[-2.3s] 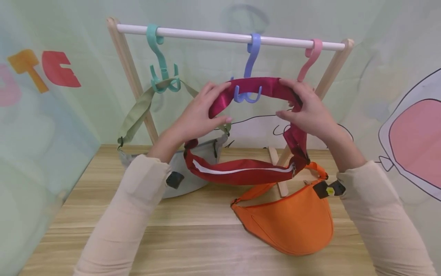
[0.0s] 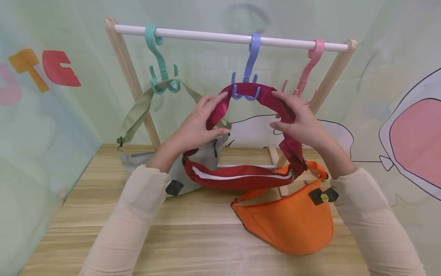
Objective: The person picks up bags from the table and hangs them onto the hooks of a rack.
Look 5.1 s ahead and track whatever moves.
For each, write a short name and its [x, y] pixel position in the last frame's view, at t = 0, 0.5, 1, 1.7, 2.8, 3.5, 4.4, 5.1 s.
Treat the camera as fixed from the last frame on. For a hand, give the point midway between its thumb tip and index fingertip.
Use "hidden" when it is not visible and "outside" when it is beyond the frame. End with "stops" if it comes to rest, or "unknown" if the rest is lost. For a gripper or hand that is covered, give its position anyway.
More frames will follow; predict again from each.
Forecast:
left hand: [220, 114] [219, 117] [218, 122] [214, 124] [206, 129] [204, 136] [194, 137] [208, 148]
right hand: [262, 110] [260, 114] [259, 118] [261, 121] [270, 123] [264, 124] [278, 127] [287, 138]

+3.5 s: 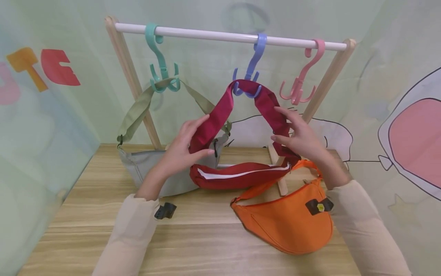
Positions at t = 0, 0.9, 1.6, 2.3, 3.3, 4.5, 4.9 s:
left hand: [204, 135] [194, 136] [208, 146] [227, 176] [231, 201] [232, 204] [232, 206]
right hand: [264, 123] [277, 126] [287, 137] [285, 162] [266, 199] [252, 198] [251, 200]

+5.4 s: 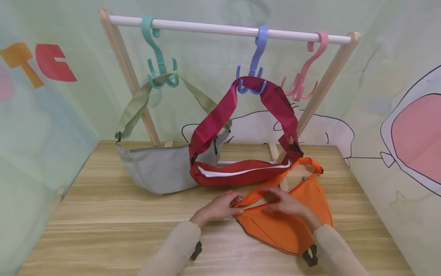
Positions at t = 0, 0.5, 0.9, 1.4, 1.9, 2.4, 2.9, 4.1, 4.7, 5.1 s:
left hand: [235, 203] [240, 200] [242, 201] [244, 201] [244, 200] [243, 201] [241, 201] [239, 201] [240, 201] [245, 199]
right hand: [252, 198] [256, 191] [258, 193] [260, 192] [262, 189] [264, 191] [266, 193] [271, 194] stops

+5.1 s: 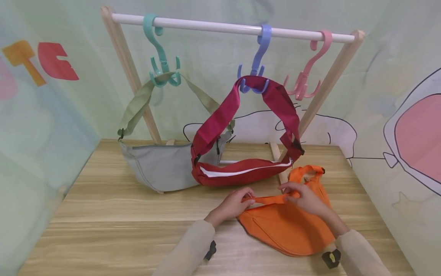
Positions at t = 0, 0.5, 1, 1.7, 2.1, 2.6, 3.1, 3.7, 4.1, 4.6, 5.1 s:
orange shoulder bag: [287, 222] [288, 223] [286, 224] [282, 225] [280, 225] [279, 224] [277, 222] [275, 221] [276, 220] [276, 218] [275, 216]
left hand: [246, 199] [247, 195] [246, 193] [242, 188] [243, 183] [244, 178] [244, 170] [245, 162] [245, 157] [249, 147] [253, 146]
right hand: [272, 193] [273, 195] [277, 200] [283, 195] [286, 189] [291, 186] [298, 177] [305, 167] [307, 158] [307, 151] [309, 150]

